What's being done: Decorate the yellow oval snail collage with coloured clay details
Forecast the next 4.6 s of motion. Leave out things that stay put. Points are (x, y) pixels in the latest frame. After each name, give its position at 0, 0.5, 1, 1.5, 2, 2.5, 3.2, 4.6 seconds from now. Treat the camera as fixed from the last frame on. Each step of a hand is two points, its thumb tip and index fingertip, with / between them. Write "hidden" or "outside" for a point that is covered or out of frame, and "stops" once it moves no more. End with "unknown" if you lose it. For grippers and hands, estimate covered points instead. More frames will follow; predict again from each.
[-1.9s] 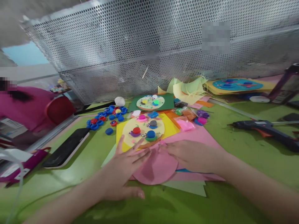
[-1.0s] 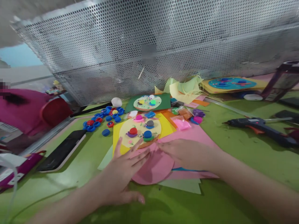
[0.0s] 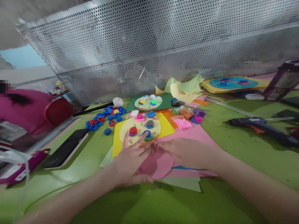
pink rounded paper piece: (157, 162) (156, 162) (154, 164) (160, 163) (148, 161) (154, 160) (152, 164) (154, 157)
thin pink paper strip: hidden hidden hidden hidden hidden (147, 140) (151, 151) (171, 104)
left hand: (154, 190)/(158, 148) (153, 184)/(158, 147) (144, 175)/(153, 149) (154, 192)/(162, 159) (141, 151)/(146, 141) (147, 162)/(152, 158) (143, 160)/(150, 157) (144, 163)/(141, 143)
right hand: (171, 152)/(157, 147) (173, 152)/(158, 147) (174, 153)/(159, 149) (180, 139)/(163, 138) (162, 165)/(150, 152) (161, 158)/(151, 149) (165, 165)/(158, 162) (173, 106)/(181, 119)

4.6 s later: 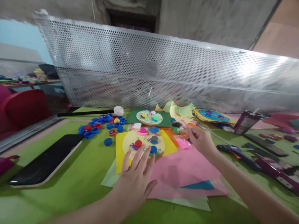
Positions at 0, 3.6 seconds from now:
pale yellow oval snail collage: (144, 144) (155, 151)
thin pink paper strip: (186, 125) (179, 151)
left hand: (158, 180)/(154, 158) (158, 165)/(161, 159)

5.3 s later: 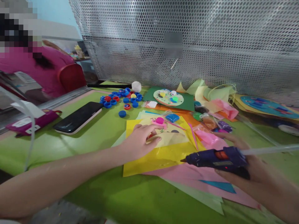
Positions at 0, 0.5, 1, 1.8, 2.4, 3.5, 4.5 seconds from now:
dark blue hot glue gun: (220, 159) (226, 154) (206, 156) (191, 163) (184, 163) hidden (219, 153)
right hand: (215, 164)/(218, 134) (221, 159)/(218, 138) (203, 160)/(207, 132) (193, 166)/(195, 136) (185, 165)/(187, 140) unknown

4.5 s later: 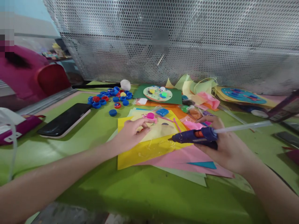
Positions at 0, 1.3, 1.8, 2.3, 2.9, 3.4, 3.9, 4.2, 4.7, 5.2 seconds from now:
dark blue hot glue gun: (199, 136) (241, 123) (251, 128) (256, 131) (244, 129) stops
left hand: (150, 128)/(155, 125) (153, 137)/(155, 128) (153, 150)/(159, 139) (150, 149)/(156, 140) (144, 153)/(142, 160) (149, 158)/(153, 158) (150, 161)/(157, 156) (150, 163)/(158, 158) (150, 163)/(155, 158) (151, 162)/(157, 155)
right hand: (199, 139)/(196, 124) (224, 129)/(234, 105) unknown

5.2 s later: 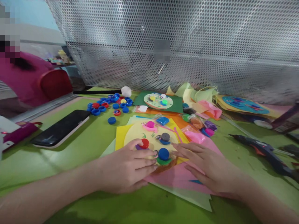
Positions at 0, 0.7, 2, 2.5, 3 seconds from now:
left hand: (151, 180)/(157, 170) (150, 184)/(158, 172) (142, 166)/(147, 131) (142, 166)/(146, 132) (143, 168)/(148, 133)
right hand: (189, 165)/(174, 152) (190, 166)/(174, 156) (175, 185)/(157, 168) (173, 184)/(154, 169) (171, 184)/(152, 170)

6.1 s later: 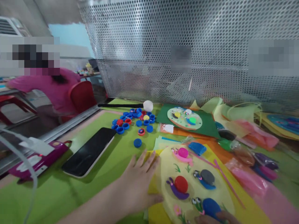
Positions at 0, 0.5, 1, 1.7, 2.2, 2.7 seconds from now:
pale yellow oval snail collage: (194, 185) (193, 185) (193, 185) (188, 175) stops
bright yellow paper sheet: (196, 189) (194, 190) (196, 191) (192, 182) stops
left hand: (168, 197)/(159, 158) (166, 198)/(159, 157) (166, 189)/(158, 152) (165, 168)/(166, 140) (160, 150)/(166, 140) (163, 155)/(171, 146)

